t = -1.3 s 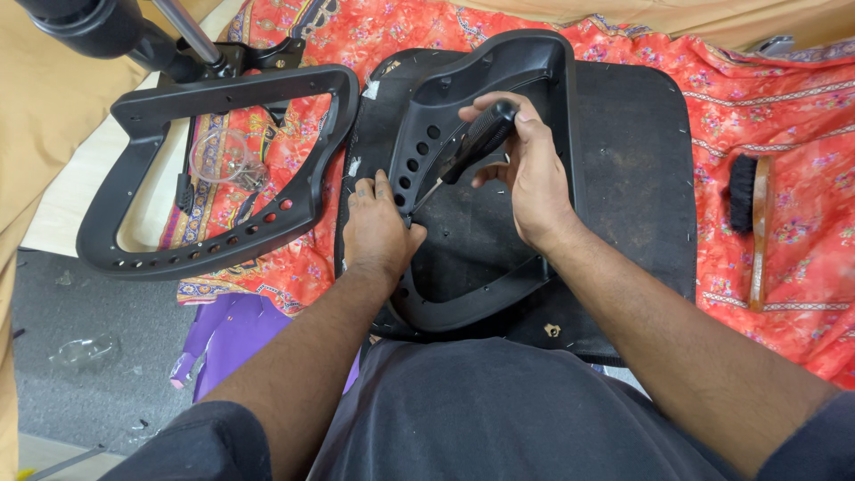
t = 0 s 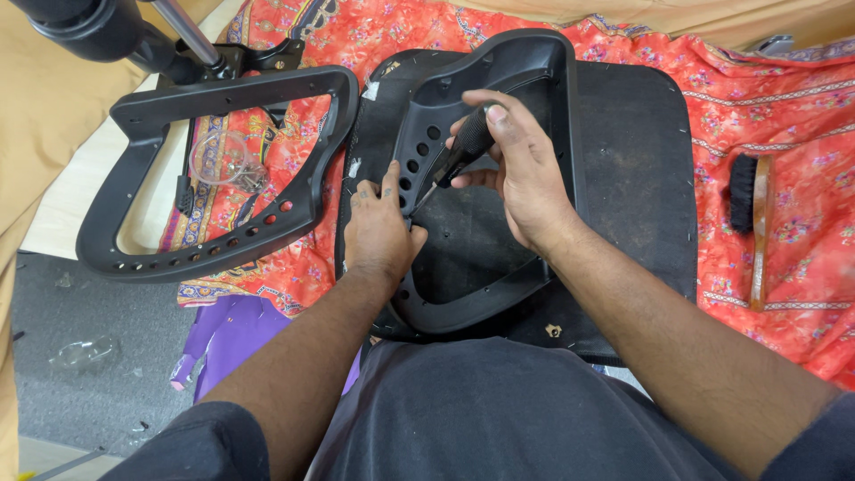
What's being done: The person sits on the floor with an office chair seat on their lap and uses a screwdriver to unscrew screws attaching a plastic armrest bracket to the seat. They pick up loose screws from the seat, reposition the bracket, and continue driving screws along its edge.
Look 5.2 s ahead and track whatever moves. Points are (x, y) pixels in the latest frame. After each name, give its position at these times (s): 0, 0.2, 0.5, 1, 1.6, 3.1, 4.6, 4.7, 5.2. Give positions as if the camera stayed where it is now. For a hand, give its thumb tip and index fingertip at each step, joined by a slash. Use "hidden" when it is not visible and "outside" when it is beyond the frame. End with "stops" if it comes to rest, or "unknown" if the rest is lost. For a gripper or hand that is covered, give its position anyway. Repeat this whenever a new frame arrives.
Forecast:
black-handled screwdriver: (457, 158) (459, 155) (453, 156) (447, 163) (447, 160) (448, 165) (460, 166) (459, 166) (456, 175)
right hand: (498, 112)/(469, 105) (516, 103)/(464, 106) (504, 107)/(466, 118) (476, 115)/(452, 127) (493, 112)/(458, 127) (479, 114)/(470, 131) (515, 111)/(462, 132) (510, 116)/(464, 133) (489, 122)/(482, 140)

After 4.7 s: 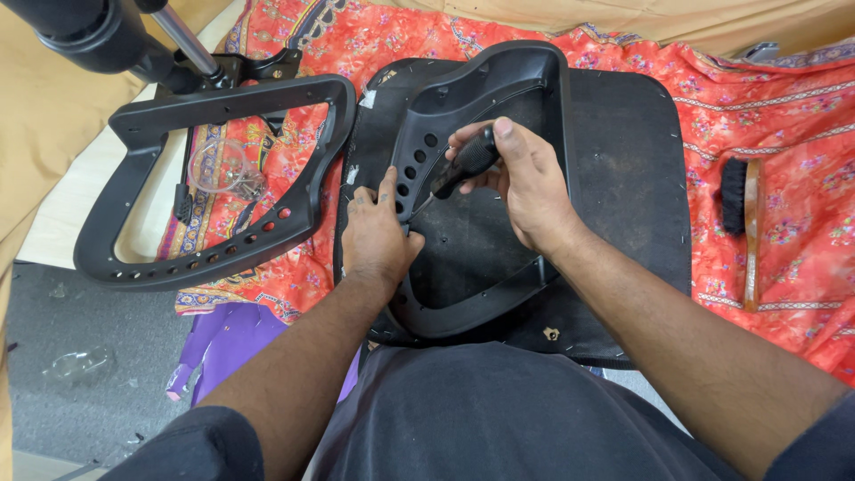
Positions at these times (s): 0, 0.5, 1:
right hand: (506, 122)/(461, 138) (485, 128)/(479, 145) (515, 120)/(465, 139)

